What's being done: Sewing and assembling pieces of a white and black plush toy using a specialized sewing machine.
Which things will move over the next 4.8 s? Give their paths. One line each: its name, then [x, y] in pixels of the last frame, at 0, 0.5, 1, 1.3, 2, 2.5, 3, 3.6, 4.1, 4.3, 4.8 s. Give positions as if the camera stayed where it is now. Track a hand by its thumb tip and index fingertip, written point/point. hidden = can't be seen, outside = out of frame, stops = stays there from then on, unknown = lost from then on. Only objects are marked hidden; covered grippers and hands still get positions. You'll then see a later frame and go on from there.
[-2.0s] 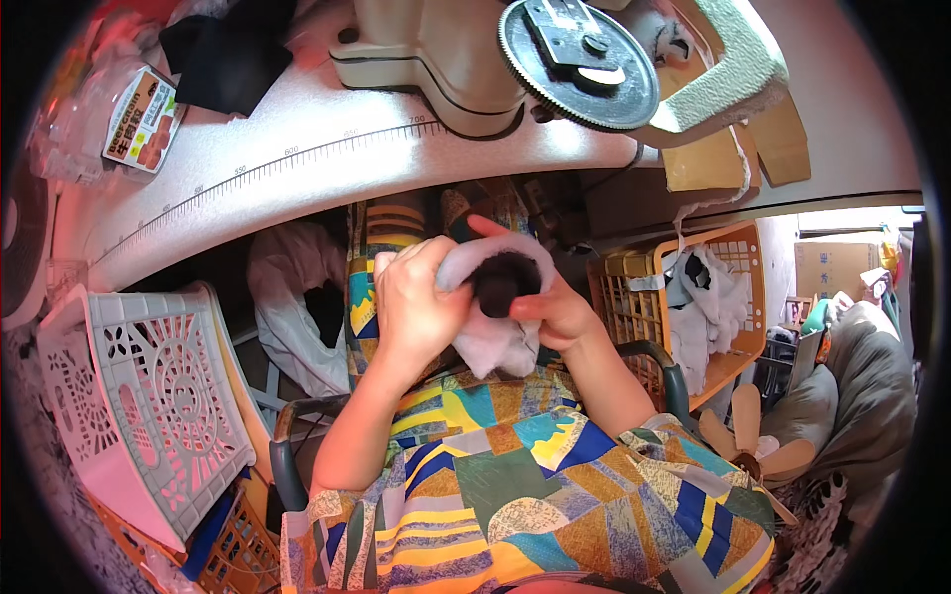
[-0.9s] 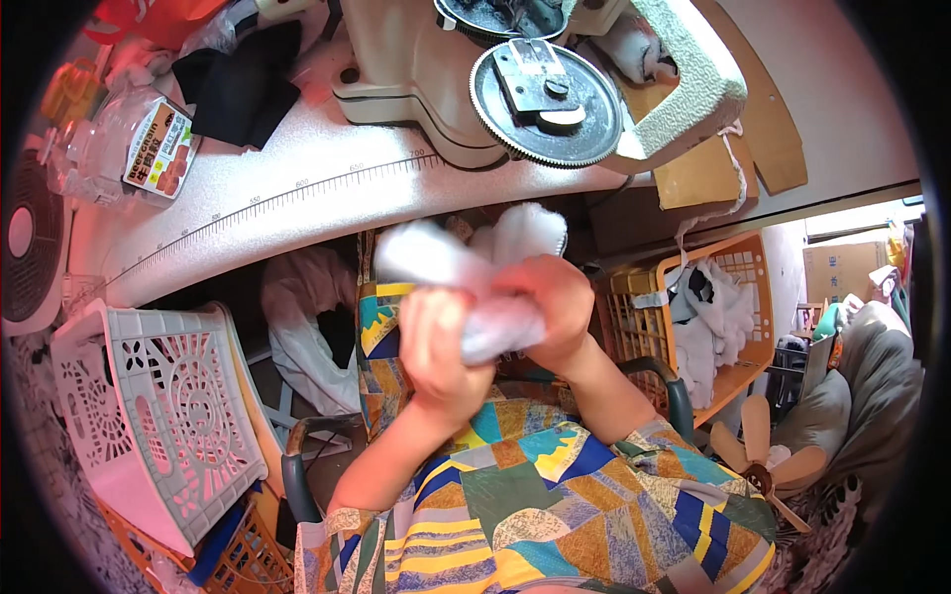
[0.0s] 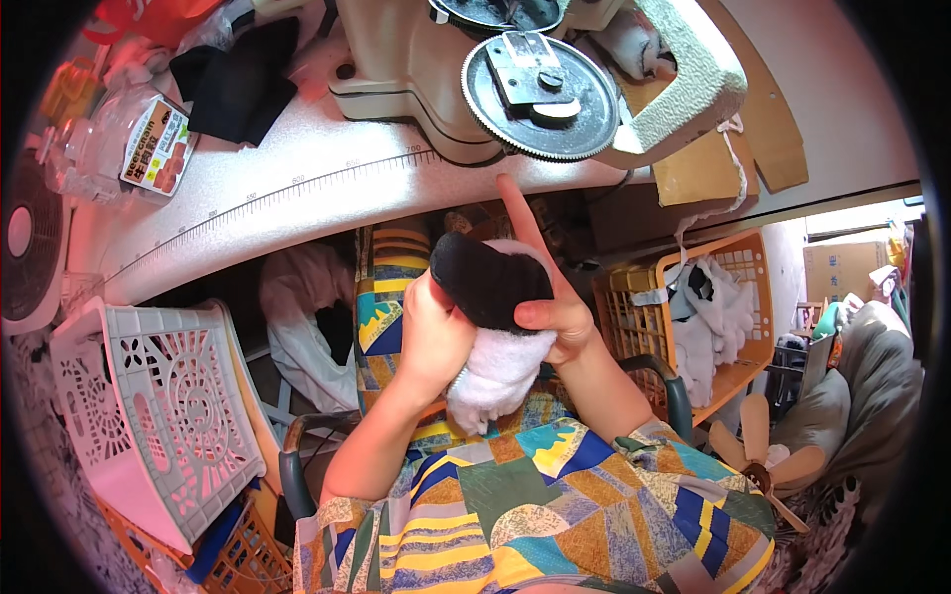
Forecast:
white plush glove with black lining: [495, 324] [495, 331] [477, 278] [470, 282] [478, 306] [485, 308] [513, 324] [501, 381] [490, 289] [484, 302] [497, 278]
left hand: [479, 286]/[486, 268] [476, 297]/[470, 273] [453, 299]/[448, 252] [533, 332]/[537, 280] [544, 377]/[538, 376] [551, 407]/[553, 398] [478, 461]/[432, 385] [370, 335]/[377, 306] [314, 137]/[303, 108] [308, 112]/[307, 96] [407, 222]/[411, 219]
right hand: [521, 327]/[501, 189] [515, 349]/[495, 206] [505, 328]/[522, 311] [520, 285]/[496, 249] [477, 237]/[436, 227] [498, 214]/[454, 222] [457, 386]/[426, 308] [423, 414]/[391, 374] [538, 293]/[499, 279] [538, 308]/[503, 301] [564, 316]/[550, 320]

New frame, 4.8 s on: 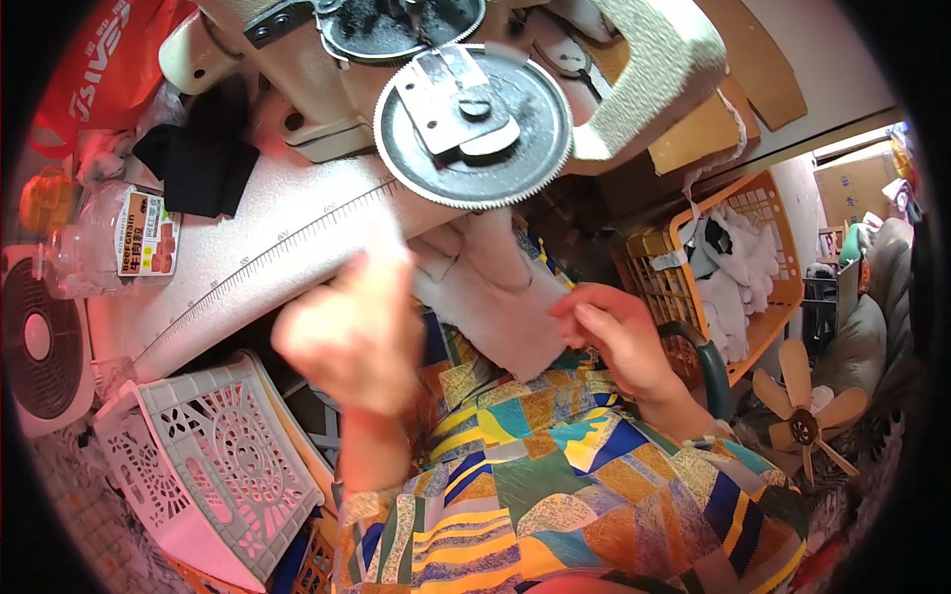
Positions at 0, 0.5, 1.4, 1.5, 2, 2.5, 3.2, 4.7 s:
white plush glove with black lining: [490, 297] [486, 289] [450, 330] [450, 325] [446, 310] [440, 318] [450, 309] [370, 138]
small white label: [380, 238] [601, 318] [456, 333] [460, 345] [443, 346] [429, 343] hidden hidden
left hand: [390, 260]/[390, 260] [545, 360]/[540, 330] [411, 328]/[406, 340] [407, 318]/[411, 334] [400, 300]/[405, 332] [401, 307]/[413, 313] [427, 255]/[415, 263] [354, 160]/[332, 185]
right hand: [576, 310]/[563, 315] [601, 303]/[601, 295] [479, 336]/[482, 319] [474, 344]/[476, 326] [472, 352]/[474, 329] [453, 332]/[457, 311] [458, 250]/[485, 234] [503, 93]/[503, 84]

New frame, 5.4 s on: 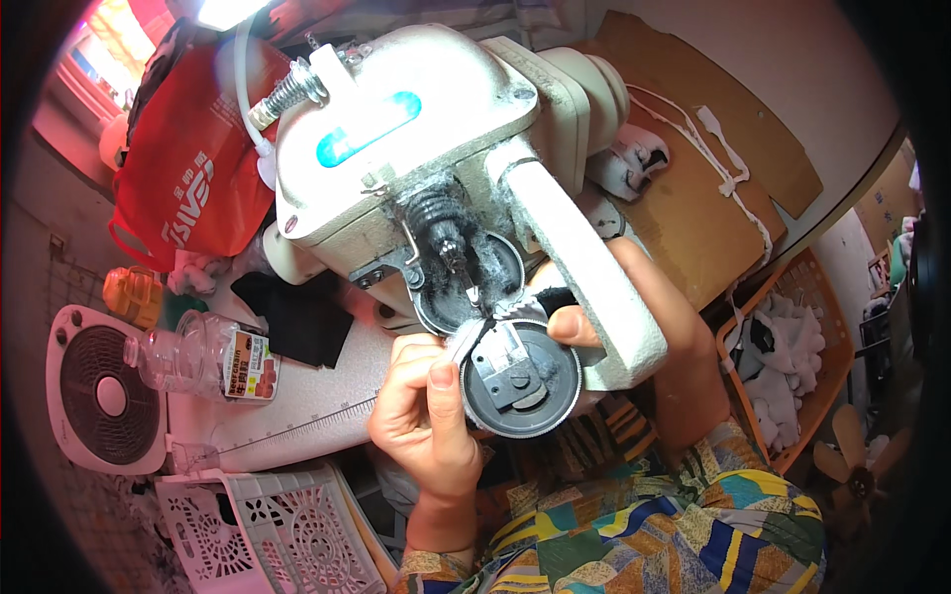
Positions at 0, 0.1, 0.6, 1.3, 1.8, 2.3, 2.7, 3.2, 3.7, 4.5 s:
white plush glove with black lining: [498, 315] [496, 317] [575, 431] [782, 349] hidden hidden hidden hidden hidden hidden
white plush glove with black lining: [632, 159] [632, 159] [632, 159] [632, 159] [624, 129] [814, 300] [654, 413] [534, 437] [518, 457] [508, 453]
left hand: [449, 361]/[459, 375] [438, 364]/[456, 376] [382, 365]/[408, 354] outside [610, 589]/[582, 583] [653, 430]/[692, 399] [625, 428]/[632, 400] [518, 459]/[501, 426] [486, 471]/[460, 430] [453, 454]/[429, 433]
right hand: [548, 319]/[535, 274] [533, 314]/[531, 274] [598, 447]/[586, 437] [782, 339]/[790, 307] [650, 116]/[644, 115] [841, 367]/[833, 340] [700, 452]/[720, 423] [558, 492]/[570, 460] [536, 451]/[539, 426] [598, 477]/[577, 472]

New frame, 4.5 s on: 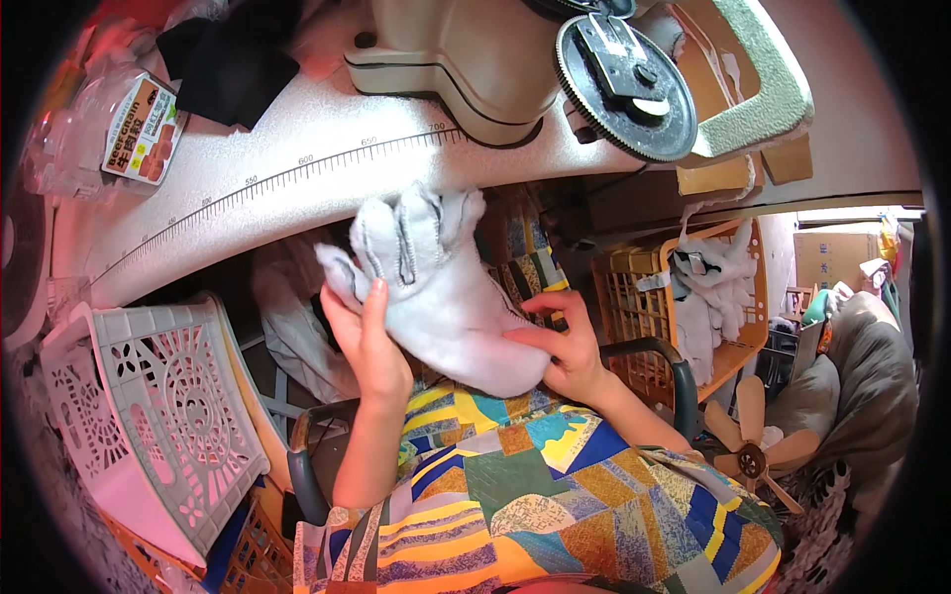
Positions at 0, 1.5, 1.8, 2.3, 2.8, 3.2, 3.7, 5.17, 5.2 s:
white plush glove with black lining: [438, 294] [449, 283] [477, 295] [485, 346] [441, 303] [465, 289] [454, 306] [470, 330] [471, 328]
left hand: [372, 283]/[343, 255] [423, 306]/[390, 300] [471, 356]/[479, 332] [411, 318]/[450, 306] [421, 325]/[396, 327] [471, 316]/[452, 312] [432, 296]/[414, 279] [434, 308]/[436, 273] [434, 310]/[434, 279]
right hand: [534, 348]/[516, 334] [489, 297]/[479, 259] [500, 276]/[495, 246] [518, 303]/[497, 293] [492, 313]/[496, 279] [472, 292]/[475, 277] [472, 342]/[442, 255] [501, 355]/[447, 262] [504, 360]/[450, 261]

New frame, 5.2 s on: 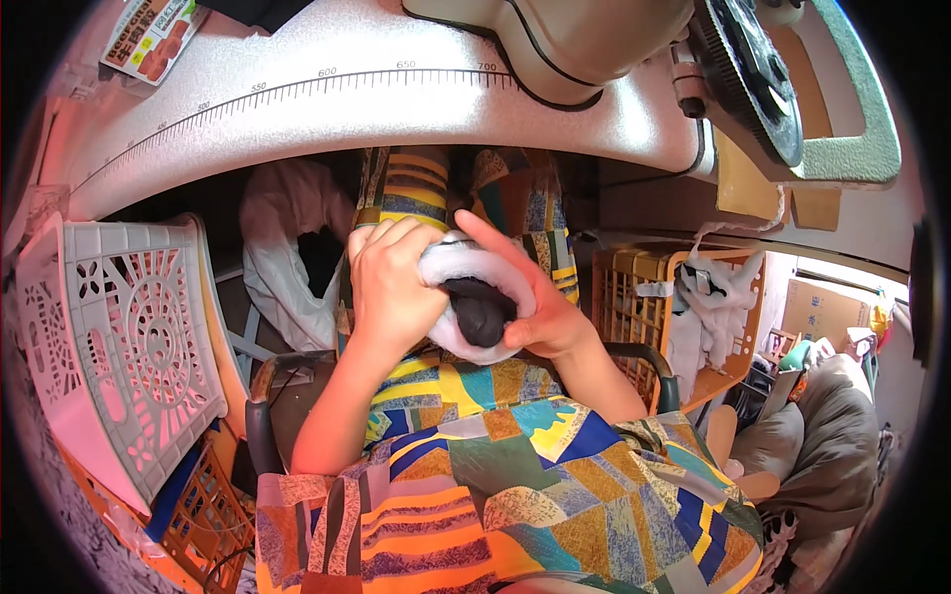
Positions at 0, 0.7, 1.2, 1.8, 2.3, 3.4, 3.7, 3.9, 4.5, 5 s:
white plush glove with black lining: [475, 300] [517, 284] [500, 297] [488, 270] [517, 277] [492, 234] [486, 221] [529, 253] [509, 272] [523, 287]
left hand: [431, 272]/[438, 238] [507, 335]/[508, 302] [463, 265]/[463, 231] [477, 292]/[475, 274] [522, 315]/[527, 299] [451, 261]/[464, 224] [556, 326]/[569, 310] [513, 290]/[493, 250] [457, 253]/[474, 234] [493, 261]/[492, 237]
right hand: [504, 342]/[460, 221] [491, 253]/[507, 191] [529, 323]/[477, 210] [497, 281]/[508, 231] [509, 222]/[550, 180] [515, 238]/[545, 162] [510, 271]/[527, 234] [515, 270]/[546, 254] [528, 316]/[501, 190] [550, 316]/[552, 138]

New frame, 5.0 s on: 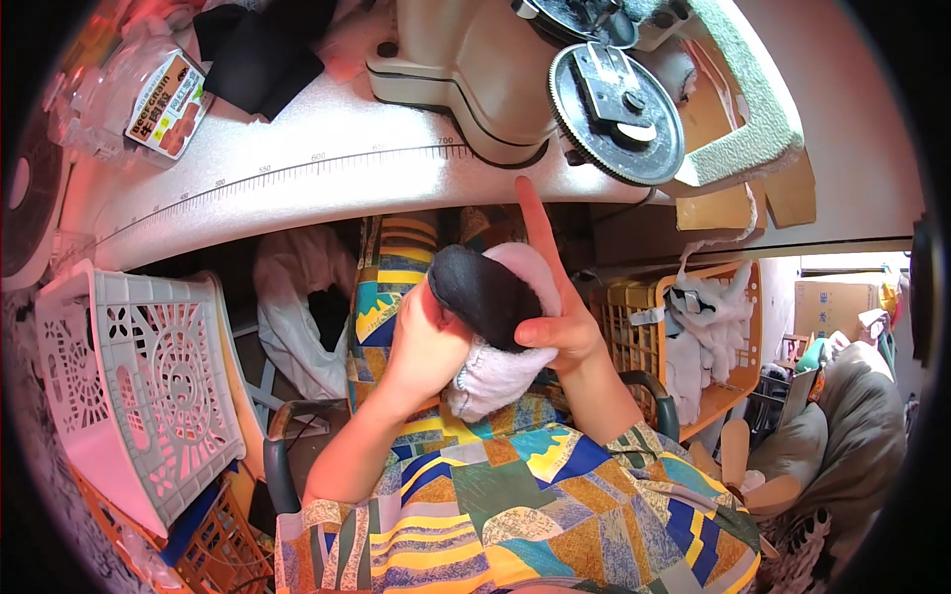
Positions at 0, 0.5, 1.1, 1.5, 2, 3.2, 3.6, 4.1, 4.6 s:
white plush glove with black lining: [495, 324] [520, 292] [489, 289] [497, 281] [512, 299] [472, 292] [472, 292] [479, 286] [485, 284]
small white label: hidden hidden hidden hidden hidden [339, 67] [534, 337] [558, 378] [502, 282]
left hand: [478, 305]/[476, 284] [511, 340]/[506, 313] [543, 359]/[548, 337] [513, 352]/[510, 349] [501, 346]/[467, 301] [333, 71]/[333, 70] [524, 369]/[538, 356] [492, 340]/[504, 309] [432, 309]/[428, 297]
right hand: [520, 347]/[519, 192] [546, 280]/[574, 240] [495, 269]/[452, 224] [453, 290]/[449, 233] [464, 286]/[449, 253] [590, 357]/[570, 357] [542, 329]/[537, 326] [565, 385]/[569, 373] [516, 284]/[524, 268]

